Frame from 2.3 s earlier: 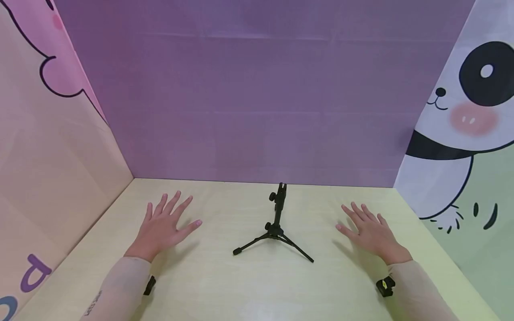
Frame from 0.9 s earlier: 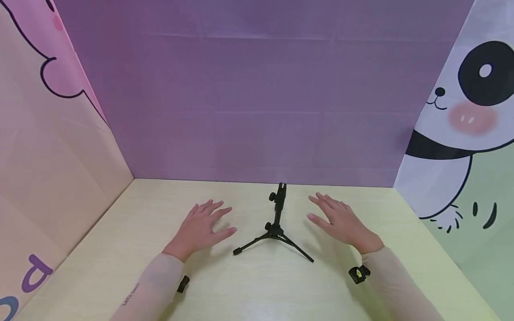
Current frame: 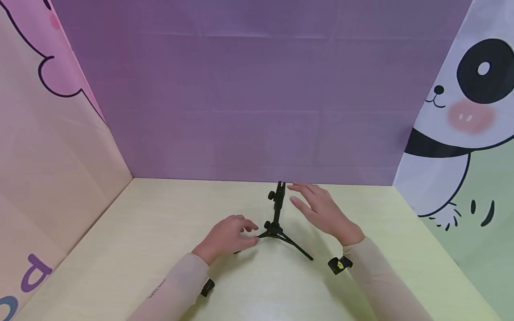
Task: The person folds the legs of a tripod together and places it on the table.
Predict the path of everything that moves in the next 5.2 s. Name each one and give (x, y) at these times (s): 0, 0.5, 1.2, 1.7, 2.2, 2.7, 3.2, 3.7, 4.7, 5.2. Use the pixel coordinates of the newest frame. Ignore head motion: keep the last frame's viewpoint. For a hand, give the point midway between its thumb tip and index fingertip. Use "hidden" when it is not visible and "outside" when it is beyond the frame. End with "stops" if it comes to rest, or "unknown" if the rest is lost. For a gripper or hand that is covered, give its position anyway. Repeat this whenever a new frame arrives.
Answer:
right hand: (282, 193) (275, 186) (269, 188) stops

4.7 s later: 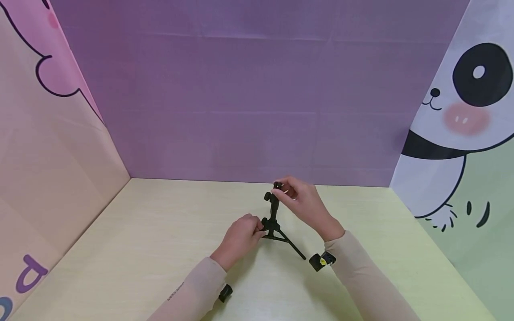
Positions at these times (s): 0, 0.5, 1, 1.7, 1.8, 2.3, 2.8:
left hand: (256, 231) (256, 230) (256, 227) (256, 224) (256, 223) (257, 220) (256, 219)

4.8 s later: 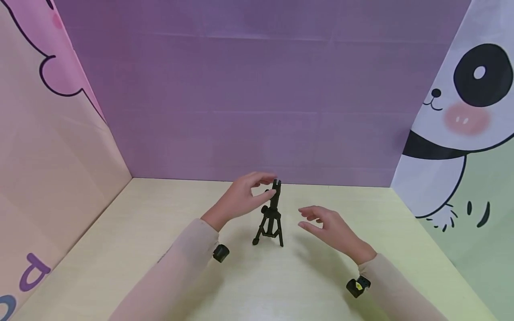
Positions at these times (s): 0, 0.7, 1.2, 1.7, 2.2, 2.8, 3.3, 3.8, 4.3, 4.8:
right hand: (290, 216) (296, 224) (297, 224) (295, 226) (291, 224) (276, 225) (276, 227) (272, 226) (272, 225) (282, 222)

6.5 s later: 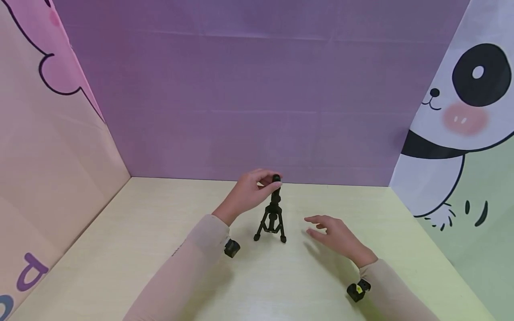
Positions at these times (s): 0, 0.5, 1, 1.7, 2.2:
right hand: (298, 223) (297, 224) (290, 223) (272, 225) (273, 224)

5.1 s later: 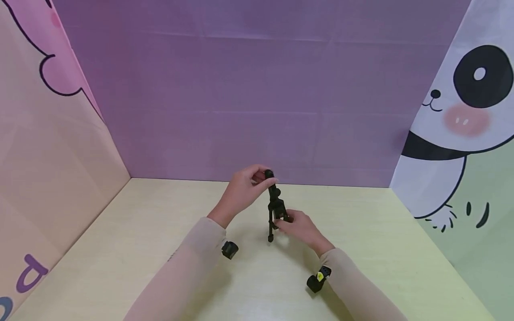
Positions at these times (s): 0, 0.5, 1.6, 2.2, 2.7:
small black tripod: (276, 206) (272, 205) (277, 216) (279, 223) (278, 228)
left hand: (267, 177) (253, 180) (240, 210) (242, 220) (243, 226)
right hand: (268, 219) (275, 219) (292, 218) (295, 223) (295, 229)

